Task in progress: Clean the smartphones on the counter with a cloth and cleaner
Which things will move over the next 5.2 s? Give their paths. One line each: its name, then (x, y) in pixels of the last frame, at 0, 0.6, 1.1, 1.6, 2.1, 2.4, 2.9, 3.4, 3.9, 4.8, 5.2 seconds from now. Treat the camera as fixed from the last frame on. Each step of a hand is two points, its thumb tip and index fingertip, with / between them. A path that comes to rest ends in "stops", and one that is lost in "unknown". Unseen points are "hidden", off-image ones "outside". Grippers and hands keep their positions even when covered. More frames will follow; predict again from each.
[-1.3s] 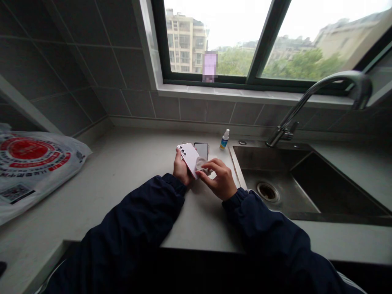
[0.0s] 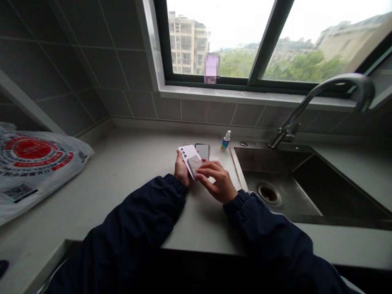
pale pink smartphone: (192, 162) (197, 166) (203, 179) (202, 174) (194, 163) (192, 162) (200, 167) (203, 174) (202, 171) (186, 161) (185, 161)
small gray cleaning cloth: (196, 164) (199, 157) (204, 157) (204, 158) (195, 165) (193, 166) (201, 156) (205, 156) (207, 156) (191, 165) (190, 166)
left hand: (179, 151)/(199, 150) (185, 152)/(208, 153) (198, 155)/(215, 156) (193, 154)/(213, 155) (178, 150)/(204, 154) (175, 150)/(200, 152) (187, 151)/(211, 153) (195, 153)/(214, 151) (192, 151)/(212, 149) (170, 149)/(190, 149) (169, 150)/(189, 151)
right hand: (198, 176)/(194, 174) (190, 192)/(190, 163) (200, 174)/(203, 151) (195, 181)/(197, 157) (191, 189)/(185, 171) (195, 183)/(189, 167) (193, 182)/(193, 159) (198, 174)/(201, 152) (199, 173)/(202, 151) (190, 188)/(188, 167) (188, 192)/(186, 168)

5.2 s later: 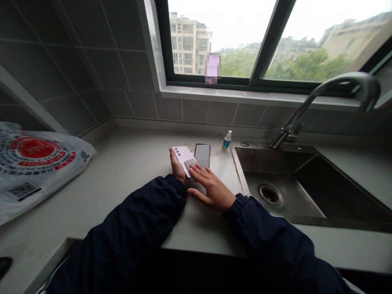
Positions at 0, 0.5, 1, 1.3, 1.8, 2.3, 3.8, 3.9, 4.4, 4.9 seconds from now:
pale pink smartphone: (186, 161) (188, 161) (204, 172) (205, 174) (203, 171) (200, 168) (192, 163) (192, 163) (201, 170) (194, 165)
small gray cleaning cloth: (190, 166) (190, 165) (208, 155) (209, 156) (206, 158) (203, 158) (193, 167) (192, 168) (200, 160) (191, 169)
left hand: (169, 150)/(189, 151) (172, 150)/(193, 150) (194, 151)/(214, 149) (195, 152)/(215, 150) (192, 151)/(212, 152) (187, 150)/(210, 153) (177, 149)/(199, 152) (176, 149)/(198, 152) (190, 152)/(213, 154) (177, 151)/(203, 155)
right hand: (188, 192)/(186, 168) (188, 192)/(186, 168) (200, 172)/(204, 151) (200, 173)/(204, 152) (198, 175)/(200, 155) (198, 175)/(196, 160) (193, 187)/(187, 174) (194, 188)/(187, 177) (194, 183)/(193, 161) (191, 196)/(184, 176)

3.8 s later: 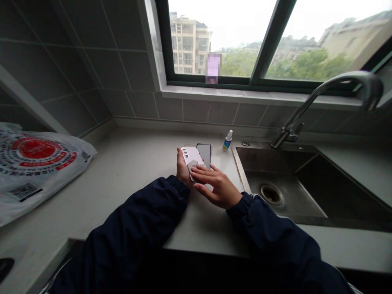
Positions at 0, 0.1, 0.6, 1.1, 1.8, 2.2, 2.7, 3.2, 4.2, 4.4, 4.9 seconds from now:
pale pink smartphone: (194, 163) (193, 163) (203, 171) (195, 165) (201, 166) (207, 183) (208, 181) (204, 171) (190, 161) (188, 161) (202, 169)
small gray cleaning cloth: (194, 167) (194, 168) (202, 160) (192, 169) (199, 157) (205, 166) (209, 157) (210, 156) (194, 164) (190, 167) (202, 156)
left hand: (178, 149)/(200, 152) (177, 149)/(199, 151) (192, 152)/(214, 154) (178, 151)/(204, 155) (186, 150)/(211, 153) (201, 155)/(217, 153) (202, 156)/(222, 165) (192, 150)/(215, 151) (172, 149)/(194, 149) (171, 150)/(193, 151) (188, 150)/(211, 150)
right hand: (195, 187)/(189, 174) (195, 188)/(189, 177) (195, 183)/(194, 161) (193, 196)/(185, 176) (194, 187)/(191, 163) (200, 175)/(197, 160) (209, 167)/(206, 152) (209, 167)/(207, 152) (194, 188)/(190, 170) (193, 194)/(185, 174) (194, 184)/(195, 159)

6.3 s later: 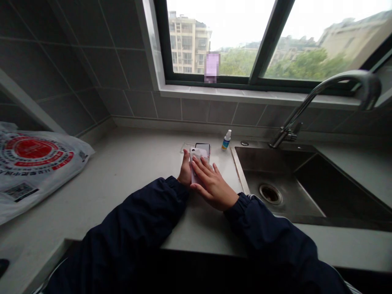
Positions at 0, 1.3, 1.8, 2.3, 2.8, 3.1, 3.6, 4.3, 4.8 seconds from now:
pale pink smartphone: (198, 167) (202, 175) (200, 170) (199, 167) (201, 168) (199, 167) (201, 169) (201, 170) (202, 174)

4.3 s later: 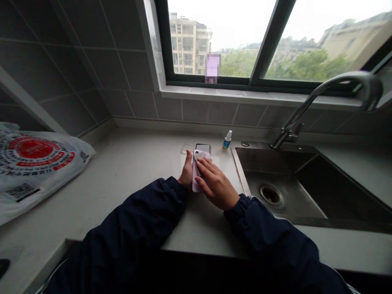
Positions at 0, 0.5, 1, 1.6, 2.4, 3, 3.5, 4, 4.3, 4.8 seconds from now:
pale pink smartphone: (201, 171) (202, 174) (201, 174) (204, 183) (192, 164) (202, 154) (205, 153) (187, 154) (181, 154) (182, 156)
small gray cleaning cloth: (201, 158) (203, 161) (202, 159) (208, 157) (196, 164) (208, 170) (208, 181) (198, 187) stops
left hand: (188, 151)/(210, 154) (192, 151)/(213, 154) (192, 151)/(213, 155) (202, 156)/(217, 153) (177, 148)/(200, 150) (197, 155)/(201, 149) (196, 156)/(196, 143) unknown
right hand: (197, 179)/(194, 161) (199, 175)/(198, 158) (198, 177)/(196, 158) (202, 171)/(205, 150) (196, 185)/(190, 166) (206, 171)/(203, 159) (206, 164)/(205, 167) (197, 176)/(198, 179) stops

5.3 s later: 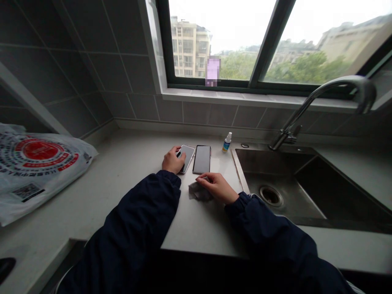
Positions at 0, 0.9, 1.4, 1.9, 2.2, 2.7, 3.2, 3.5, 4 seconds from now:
black smartphone: (202, 159) (202, 159) (202, 159) (202, 159) (202, 160) (205, 163) stops
small gray cleaning cloth: (198, 191) (200, 193) (204, 191) (212, 183) (213, 180) (210, 184) (208, 189) (211, 187) (216, 185)
left hand: (185, 153)/(182, 148) (191, 162)/(185, 150) (191, 162)/(186, 152) (195, 162)/(194, 160) (197, 164)/(194, 161) (204, 166)/(198, 165) (209, 165)/(204, 147) (210, 161)/(205, 150) (206, 162)/(206, 156)
right hand: (197, 179)/(196, 181) (198, 178)/(197, 180) (200, 177)/(199, 179) (209, 168)/(206, 164) (210, 167)/(206, 169) (205, 169)/(206, 172) (203, 171)/(201, 174) (205, 172)/(203, 175) (210, 165)/(212, 173)

